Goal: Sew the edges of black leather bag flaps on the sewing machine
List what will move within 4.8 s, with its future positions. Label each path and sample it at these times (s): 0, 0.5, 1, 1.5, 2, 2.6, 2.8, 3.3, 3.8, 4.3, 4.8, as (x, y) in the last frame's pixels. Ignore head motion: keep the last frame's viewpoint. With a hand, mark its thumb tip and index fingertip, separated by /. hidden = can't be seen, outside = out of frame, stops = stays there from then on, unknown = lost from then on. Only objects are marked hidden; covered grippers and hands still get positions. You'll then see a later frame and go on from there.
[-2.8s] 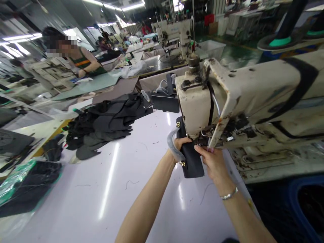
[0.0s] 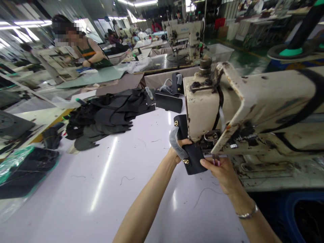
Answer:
black leather flap with wrapped handle: (188, 146) (188, 143) (185, 141) (185, 139) (181, 134) (177, 133) (174, 137) (173, 163) (179, 162) (171, 165) (170, 159)
pink thread snips: (216, 161) (214, 159) (208, 164) (206, 162) (204, 156) (200, 155) (201, 156) (212, 158) (211, 158) (212, 157) (212, 160)
left hand: (194, 142)/(195, 135) (191, 133)/(192, 129) (190, 129)/(189, 125) (190, 131)/(190, 129) (188, 128)/(187, 125) (185, 128)/(184, 127) (179, 132)/(178, 132) (178, 161)/(174, 157) (183, 174)/(181, 162) (190, 160)/(193, 149) (188, 151)/(191, 151)
right hand: (200, 160)/(217, 170) (198, 156)/(207, 167) (194, 156)/(195, 165) (195, 152)/(198, 166) (194, 147)/(200, 163) (191, 146)/(198, 162) (192, 147)/(199, 162) (197, 151)/(200, 158) (198, 154)/(206, 165) (198, 154)/(207, 162) (197, 150)/(207, 158)

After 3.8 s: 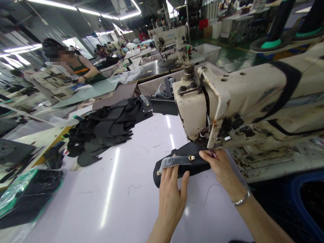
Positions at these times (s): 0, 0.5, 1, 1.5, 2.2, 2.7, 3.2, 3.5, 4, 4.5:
black leather flap with wrapped handle: (181, 163) (174, 167) (173, 161) (173, 157) (173, 156) (173, 157) (173, 153) (172, 154) (171, 154) (168, 166)
pink thread snips: (212, 154) (212, 153) (213, 156) (213, 158) (212, 157) (212, 156) (210, 155) (207, 155) (204, 153) (203, 153)
left hand: (187, 173)/(184, 162) (192, 159)/(194, 147) (188, 151)/(191, 150) (193, 148)/(190, 147) (198, 147)/(197, 141) unknown
right hand: (199, 152)/(208, 162) (198, 151)/(209, 158) (197, 148)/(208, 155) (202, 156)/(206, 165) (200, 153)/(199, 162) (199, 151)/(197, 159) (198, 146)/(196, 157) (197, 145)/(192, 155) (195, 145)/(189, 153) (194, 145)/(190, 151)

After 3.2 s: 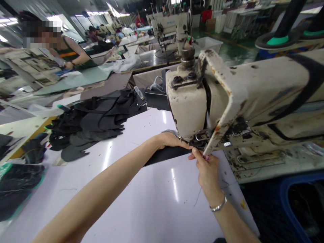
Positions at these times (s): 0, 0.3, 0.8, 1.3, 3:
black leather flap with wrapped handle: (166, 153) (165, 153) (164, 153) (160, 167) (202, 178)
pink thread snips: (206, 157) (202, 157) (199, 154) (198, 153) hidden
left hand: (192, 149)/(191, 143) (191, 149)/(188, 148) (190, 147)/(188, 147) (190, 145)/(188, 146) (189, 142)/(187, 140)
right hand: (194, 147)/(191, 158) (192, 146)/(187, 156) (190, 145)/(184, 153) (188, 145)/(184, 151) (194, 147)/(193, 148)

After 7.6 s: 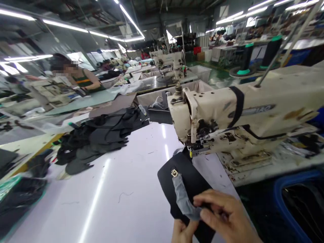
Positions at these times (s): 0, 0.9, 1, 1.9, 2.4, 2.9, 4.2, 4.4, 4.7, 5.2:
black leather flap with wrapped handle: (185, 192) (173, 149) (174, 148) (174, 145) (174, 144) (173, 144) (166, 160) (169, 165) (172, 168) (173, 167)
pink thread snips: hidden (203, 159) (203, 158) (200, 154) (198, 155) (195, 155) (198, 156) (199, 156) (202, 160) (202, 152)
left hand: (194, 209)/(192, 204) (175, 148)/(171, 147) (175, 147)/(172, 145) (177, 142)/(176, 140) (177, 142)/(176, 140) (176, 142)/(174, 141) (173, 159)/(166, 158) (176, 163)/(171, 165) (180, 167)/(179, 173) (182, 165)/(185, 170)
right hand: (200, 209)/(196, 203) (190, 158)/(192, 169) (190, 156)/(193, 168) (188, 151)/(190, 162) (185, 151)/(188, 161) (184, 148)/(187, 160) (186, 149)/(191, 159) (188, 151)/(191, 159) (191, 158)/(196, 168) (189, 153)/(193, 158)

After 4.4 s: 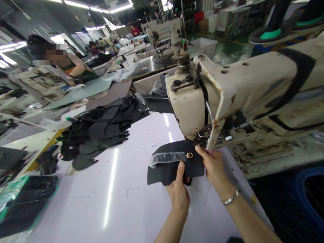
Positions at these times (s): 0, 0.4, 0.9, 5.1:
black leather flap with wrapped handle: (175, 163) (179, 166) (180, 165) (185, 162)
pink thread snips: (209, 152) (213, 156) (213, 148) (218, 159)
left hand: (183, 161)/(177, 162) (188, 165)/(186, 170) (190, 162)/(193, 166) (213, 187)/(215, 190)
right hand: (195, 147)/(200, 155) (199, 154)/(205, 164) (197, 149)/(202, 153) (206, 159)/(210, 167)

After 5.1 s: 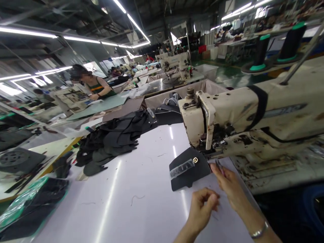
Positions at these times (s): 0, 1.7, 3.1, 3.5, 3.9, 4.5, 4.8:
black leather flap with wrapped handle: (189, 169) (189, 170) (185, 169) (181, 171) (178, 169) (178, 167) (184, 162)
pink thread snips: (220, 167) (222, 171) (221, 169) (220, 168) (218, 166) (215, 165) (214, 163)
left hand: (215, 194)/(219, 200) (201, 172)/(205, 181) (199, 158)/(194, 147) (202, 154)/(199, 155) (202, 154)/(198, 155) (203, 158)/(201, 152) (203, 156)/(203, 151)
right hand: (208, 166)/(212, 175) (208, 175)/(206, 171) (207, 169)/(213, 179) (206, 168)/(212, 178) (204, 166)/(210, 176) (203, 164)/(209, 174) (201, 160)/(208, 171)

